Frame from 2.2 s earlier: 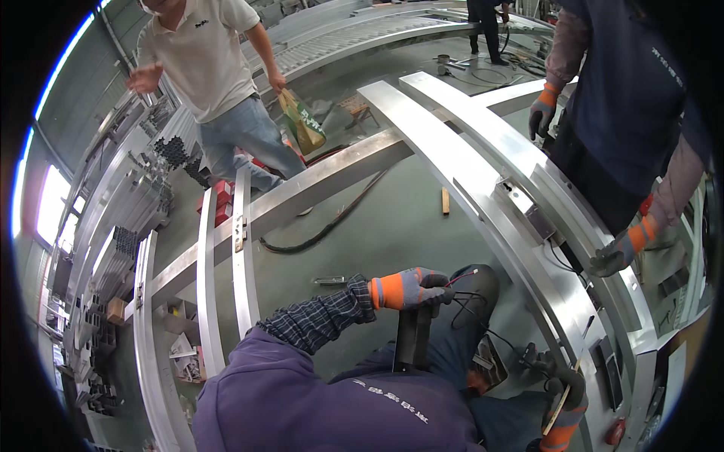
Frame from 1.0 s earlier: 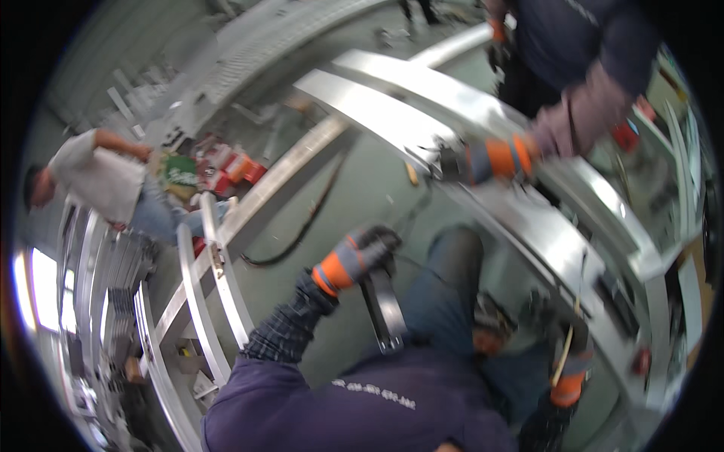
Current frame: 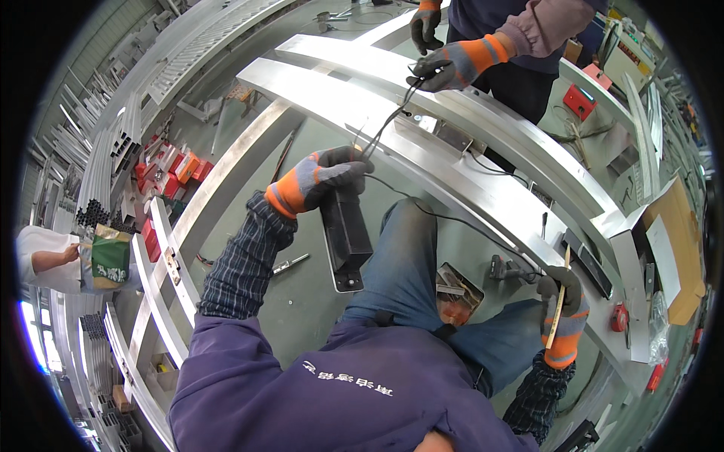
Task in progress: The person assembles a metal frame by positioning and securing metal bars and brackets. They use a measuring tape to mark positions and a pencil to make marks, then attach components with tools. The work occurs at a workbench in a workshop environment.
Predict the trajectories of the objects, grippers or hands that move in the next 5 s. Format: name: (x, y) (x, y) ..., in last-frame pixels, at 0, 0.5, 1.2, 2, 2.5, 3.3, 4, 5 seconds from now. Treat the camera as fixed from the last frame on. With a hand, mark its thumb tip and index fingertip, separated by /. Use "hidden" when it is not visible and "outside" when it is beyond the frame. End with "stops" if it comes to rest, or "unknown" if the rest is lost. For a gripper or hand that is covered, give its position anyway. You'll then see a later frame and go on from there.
black lock box with blue face and wires: (345, 232) (386, 226) (376, 183) (343, 175) (368, 180) (377, 145) (357, 89) (543, 182)
wooden pencil: (559, 301) (609, 313) (592, 293) (576, 278) (577, 282) (566, 246) (531, 224) (501, 219)
left hand: (359, 164)/(367, 165) (376, 194)/(403, 169) (363, 140)/(381, 137) (355, 123)/(393, 131) (373, 132)/(395, 133) (364, 108)/(377, 114) (368, 69)/(368, 73) (457, 183)/(462, 139)
right hand: (552, 281)/(551, 272) (606, 292)/(611, 279) (579, 274)/(588, 265) (570, 271)/(577, 255) (569, 273)/(578, 262) (553, 236)/(563, 225) (523, 214)/(529, 203) (490, 211)/(502, 197)

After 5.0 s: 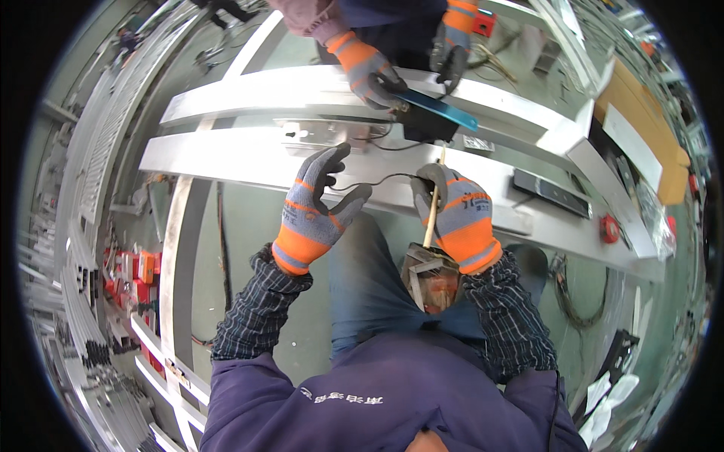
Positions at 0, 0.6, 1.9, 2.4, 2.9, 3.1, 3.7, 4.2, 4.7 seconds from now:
wooden pencil: (433, 203) (488, 234) (524, 257) (511, 262) (511, 263) (519, 264) (524, 258) (528, 262) (525, 267)
left hand: (365, 194)/(347, 147) (388, 206)/(397, 188) (427, 243)/(431, 222) (425, 248)/(434, 226) (430, 256)/(441, 234) (437, 255)/(446, 235) (439, 256)/(450, 236) stops
right hand: (418, 200)/(424, 180) (470, 227)/(477, 209) (508, 248)/(509, 235) (501, 262)/(502, 240) (504, 263)/(502, 241) (512, 257)/(511, 242) (512, 259)/(513, 234) (514, 264)/(514, 238) (506, 268)/(509, 243)

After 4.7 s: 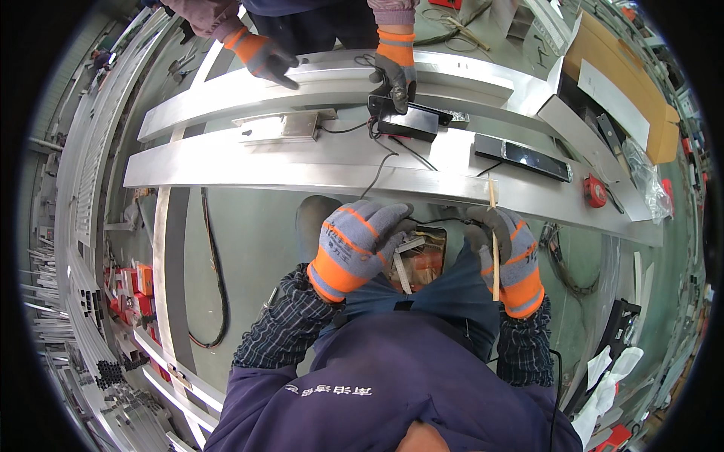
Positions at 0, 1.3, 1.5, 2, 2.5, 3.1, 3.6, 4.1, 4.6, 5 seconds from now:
black lock box with blue face and wires: (408, 120) (410, 120) (410, 115) (410, 99) (333, 22) (321, 51) (314, 57) (310, 61) (315, 72) (287, 52)
wooden pencil: (494, 240) (534, 235) (537, 235) (546, 232) (594, 217) (541, 203) (546, 211) (533, 217) (543, 234) (558, 226)
left hand: (397, 234)/(406, 210) (397, 125)/(373, 90) (397, 126)/(371, 84) (393, 100)/(379, 83) (299, 55)/(308, 48) (305, 87)/(317, 77) (303, 99)/(308, 83) (274, 90)/(298, 82) (273, 100)/(299, 90) (269, 109)/(260, 87)
right hand: (475, 242)/(473, 215) (518, 224)/(517, 214) (521, 220)/(521, 211) (533, 215)/(532, 206) (578, 194)/(585, 183) (505, 185)/(521, 164) (517, 186)/(538, 158) (512, 195)/(538, 172) (527, 215)/(544, 196) (541, 202)/(555, 195)

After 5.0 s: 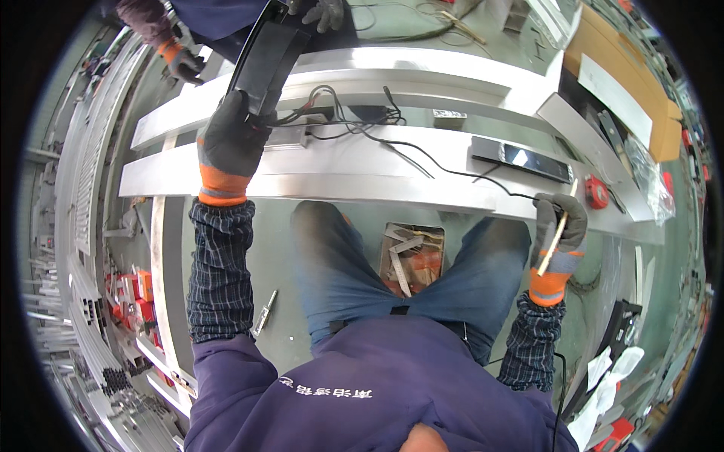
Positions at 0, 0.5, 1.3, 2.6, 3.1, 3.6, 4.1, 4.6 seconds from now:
black lock box with blue face and wires: (269, 59) (202, 72) (158, 134) (179, 157) (179, 154) stops
wooden pencil: (558, 232) (561, 213) (486, 131) (371, 144) (377, 148) (433, 123) (391, 158) (395, 151)
short black connector cable: (407, 159) (407, 159) (407, 159) (407, 159) (407, 159) (407, 159) (407, 159) (355, 144)
left hand: (255, 118)/(245, 95) (227, 119)/(220, 110) (161, 112)/(173, 112) (193, 129)/(201, 142) (208, 129)/(184, 125) (324, 149)/(331, 137) (325, 155)/(331, 142) (335, 151)/(338, 141)
right hand: (540, 206)/(555, 199) (543, 190)/(553, 183) (464, 116)/(468, 106) (359, 146)/(367, 132) (372, 148)/(372, 134) (413, 145)/(424, 119) (402, 150)/(405, 149) (394, 153)/(391, 138)

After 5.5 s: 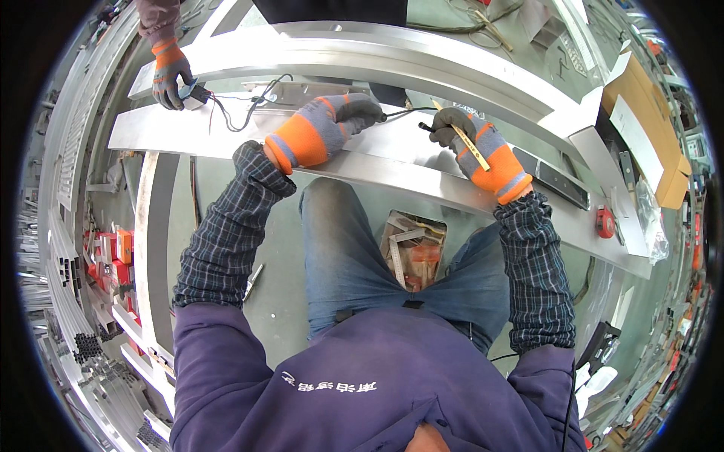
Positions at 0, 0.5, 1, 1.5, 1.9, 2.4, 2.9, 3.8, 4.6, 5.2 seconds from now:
wooden pencil: (464, 138) (465, 137) (464, 138) (464, 143) (459, 134) (456, 135) (453, 136) (460, 176) (469, 164) (467, 159)
short black connector cable: (429, 128) (432, 130) (430, 129) (429, 123) (428, 111) (427, 117) (427, 121) (438, 159) (445, 140) (443, 139)
left hand: (365, 124)/(378, 114) (358, 122)/(376, 113) (356, 120)/(375, 113) (365, 129)/(379, 118) (360, 132)/(370, 110) (295, 130)/(298, 104) (251, 149)/(243, 131) (302, 103)/(292, 88) (285, 123)/(281, 113) (279, 156)/(288, 142)
right hand: (441, 137)/(437, 131) (445, 138)/(437, 130) (443, 137)/(437, 131) (454, 145)/(445, 127) (451, 136)/(442, 115) (444, 129)/(440, 117) (444, 131)/(438, 120) (453, 178)/(453, 163) (461, 155)/(454, 144) (461, 157)/(455, 141)

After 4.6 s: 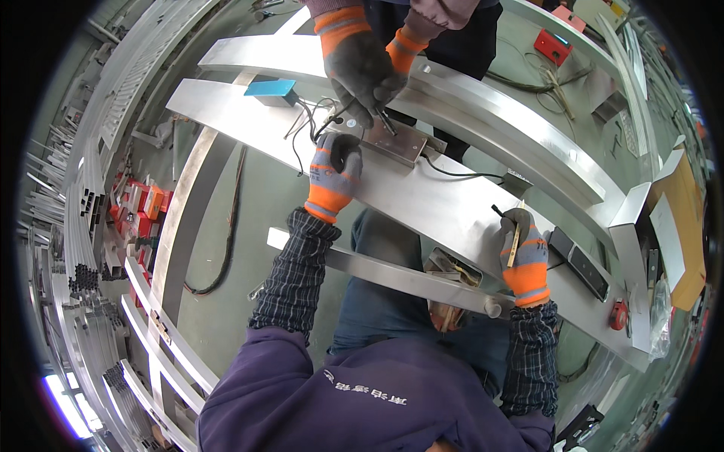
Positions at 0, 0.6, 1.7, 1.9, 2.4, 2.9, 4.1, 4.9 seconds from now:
wooden pencil: (515, 240) (514, 235) (509, 238) (511, 237) (510, 237) (511, 237) (523, 240) (537, 248)
short black connector cable: (500, 212) (499, 210) (497, 212) (499, 213) (498, 212) (498, 213) (513, 216) (528, 229)
left hand: (357, 151)/(356, 141) (344, 182)/(355, 172) (395, 191)/(401, 170) (389, 189)/(394, 167) (410, 196)/(413, 174) (413, 152)/(404, 122) (400, 156)/(394, 136) (385, 155)/(386, 136)
right hand: (509, 229)/(507, 218) (509, 231)/(508, 215) (498, 236)/(506, 216) (502, 230)/(507, 216) (503, 230)/(507, 219) (502, 227)/(508, 217) (511, 230)/(515, 219) (529, 230)/(527, 222)

